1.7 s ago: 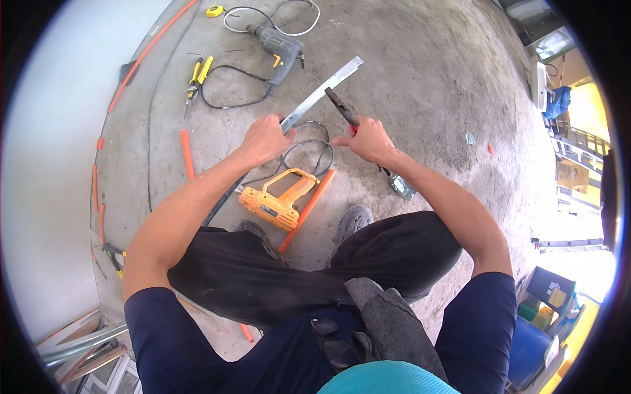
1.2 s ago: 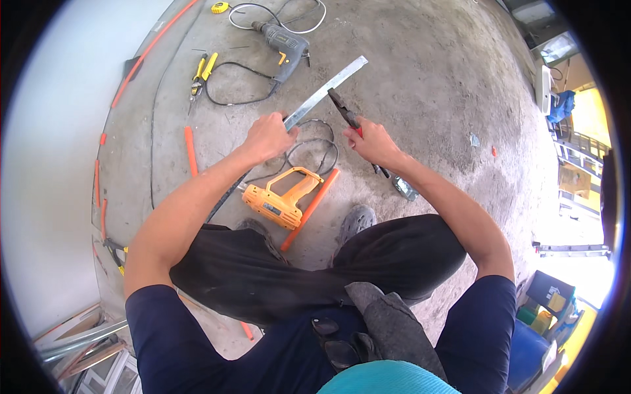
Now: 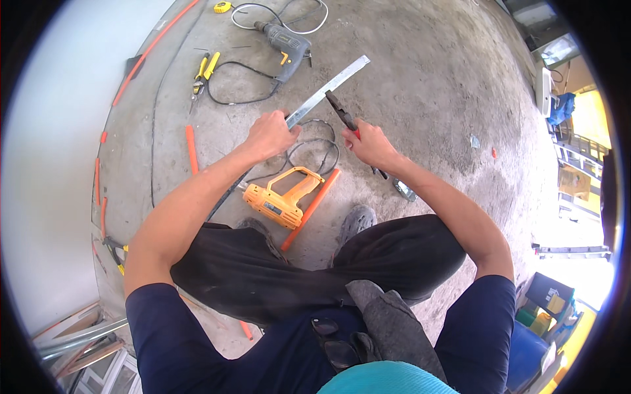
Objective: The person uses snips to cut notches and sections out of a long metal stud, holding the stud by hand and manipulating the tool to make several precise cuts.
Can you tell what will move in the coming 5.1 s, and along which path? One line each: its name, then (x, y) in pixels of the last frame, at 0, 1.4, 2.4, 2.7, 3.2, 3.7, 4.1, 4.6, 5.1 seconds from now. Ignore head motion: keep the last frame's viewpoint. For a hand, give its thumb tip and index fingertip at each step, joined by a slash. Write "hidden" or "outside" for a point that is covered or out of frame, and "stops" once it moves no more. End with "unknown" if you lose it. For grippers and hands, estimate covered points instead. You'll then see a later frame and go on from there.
long galvanized metal stud: (297, 116) (295, 115) (296, 116) (296, 115) (296, 115) (297, 116) (296, 116) (295, 115) (282, 108)
red and black handled pliers: (353, 128) (348, 130) (353, 127) (353, 127) (348, 133) (348, 132) (348, 133) (343, 135) (332, 132)
right hand: (344, 130)/(352, 130) (333, 136)/(350, 136) (339, 130)/(355, 132) (336, 136)/(354, 134) (340, 134)/(348, 132) (331, 144)/(350, 141) (338, 135)/(347, 132) (330, 143)/(344, 139) (325, 138)/(334, 140)

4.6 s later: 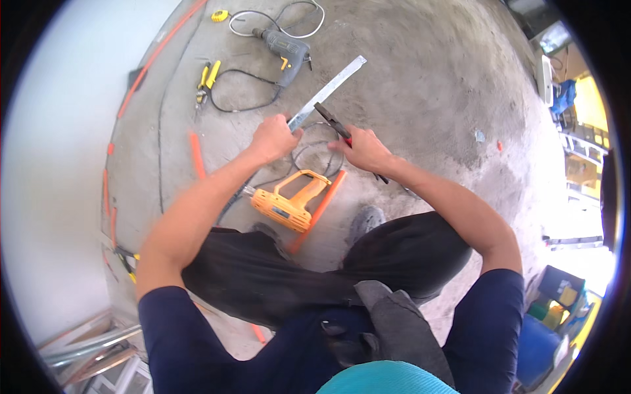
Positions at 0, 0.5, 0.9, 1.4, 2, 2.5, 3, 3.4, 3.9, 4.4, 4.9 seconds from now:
long galvanized metal stud: (298, 119) (285, 113) (278, 115) (283, 115) (294, 119) stops
red and black handled pliers: (346, 137) (335, 135) (349, 150) (365, 138) (357, 135) (354, 132) (353, 129) (351, 129) (350, 128) (350, 128) (346, 133)
right hand: (333, 145)/(348, 141) (328, 140)/(338, 142) (341, 158)/(357, 168) (358, 143)/(364, 152) (352, 139)/(358, 142) (348, 134)/(356, 134) (347, 132)/(355, 130) (346, 132)/(353, 130) (341, 132)/(353, 131) (340, 139)/(355, 139) (340, 134)/(349, 139)

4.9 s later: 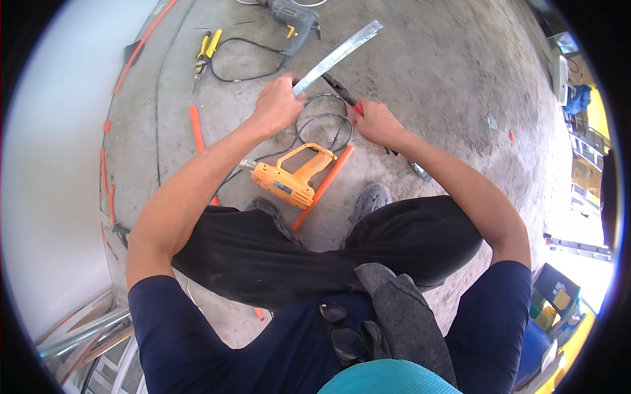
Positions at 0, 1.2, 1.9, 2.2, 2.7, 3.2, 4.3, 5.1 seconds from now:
long galvanized metal stud: (302, 86) (300, 88) (300, 88) (291, 97) (292, 92) stops
red and black handled pliers: (356, 106) (354, 109) (350, 111) (352, 111) (353, 108) (347, 111) (347, 109) (343, 113)
left hand: (303, 92)/(295, 84) (302, 93)/(293, 86) (302, 93)/(294, 83) (295, 102)/(285, 95) stops
right hand: (349, 107)/(359, 113) (346, 113)/(355, 113) (342, 115)/(353, 115) (336, 121)/(357, 120) (343, 113)/(355, 111) (340, 113)/(350, 114) (337, 118)/(351, 116) (336, 117)/(346, 115)

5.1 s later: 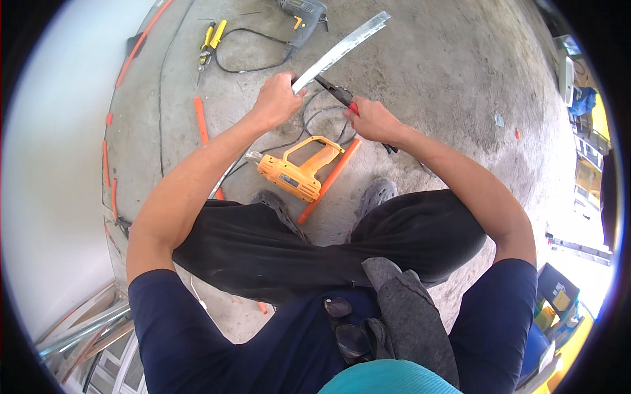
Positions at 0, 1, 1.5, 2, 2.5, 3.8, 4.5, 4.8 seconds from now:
long galvanized metal stud: (301, 83) (280, 90) (286, 96) (310, 88) (311, 80) (308, 75) stops
red and black handled pliers: (352, 106) (368, 124) (381, 124) (380, 115) (373, 106) (365, 98) (363, 99) (360, 100)
left hand: (304, 89)/(296, 85) (302, 67)/(298, 73) (311, 68)/(307, 73) (322, 101)/(319, 91) (315, 89)/(313, 70) (312, 79)/(308, 73) stops
right hand: (345, 110)/(355, 108) (358, 130)/(373, 139) (372, 135)/(383, 142) (375, 120)/(382, 126) (367, 110)/(374, 109) (349, 114)/(370, 111) (356, 102)/(364, 107) (351, 102)/(363, 104)

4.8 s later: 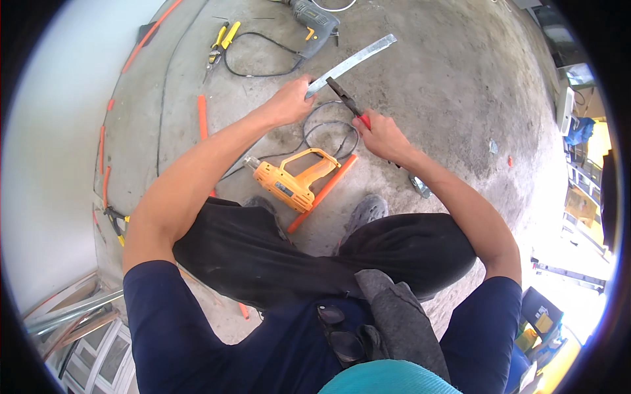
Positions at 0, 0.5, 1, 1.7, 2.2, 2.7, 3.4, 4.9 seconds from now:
long galvanized metal stud: (314, 87) (308, 92) (309, 90) (309, 90) (309, 90) (300, 84) (235, 102) (245, 79)
red and black handled pliers: (363, 118) (362, 119) (358, 121) (358, 123) (355, 122) (351, 120) (385, 156) (430, 284)
left hand: (318, 92)/(315, 82) (316, 100)/(309, 92) (314, 96)/(305, 93) (314, 96)/(304, 92) (314, 96)/(304, 91) (305, 91)/(299, 86) (281, 70)/(267, 76) (272, 79)/(269, 75)
right hand: (353, 119)/(365, 122) (352, 124)/(365, 124) (352, 123)/(360, 124) (353, 124)/(361, 124) (347, 124)/(357, 123) (343, 125)/(351, 126) (384, 163)/(387, 150) (423, 302)/(435, 279)

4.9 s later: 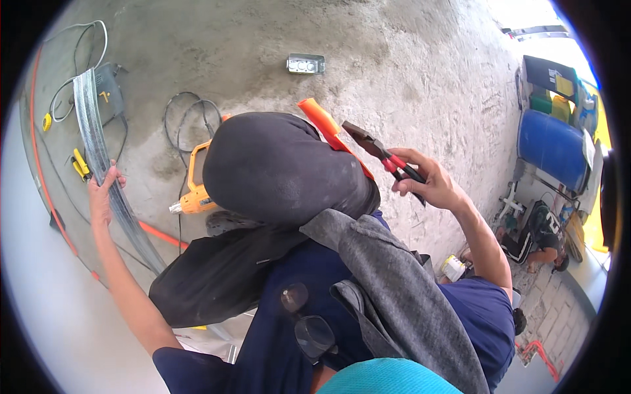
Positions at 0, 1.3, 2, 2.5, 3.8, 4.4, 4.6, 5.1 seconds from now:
long galvanized metal stud: (107, 187) hidden (117, 203) (129, 210) (73, 231) (75, 220) (70, 225) (95, 236)
red and black handled pliers: (388, 160) (361, 154) (341, 134) hidden hidden hidden hidden hidden
yellow-handled tin snips: (82, 167) (82, 167) (82, 167) (82, 167) (81, 164) (78, 158) (76, 155) (160, 102)
right hand: (396, 185)/(391, 147) (374, 164)/(360, 147) (361, 138)/(347, 130) (387, 123)/(368, 124) (95, 170)/(89, 170) (86, 176)/(87, 173) (81, 178)/(77, 180) (174, 99)/(172, 89)

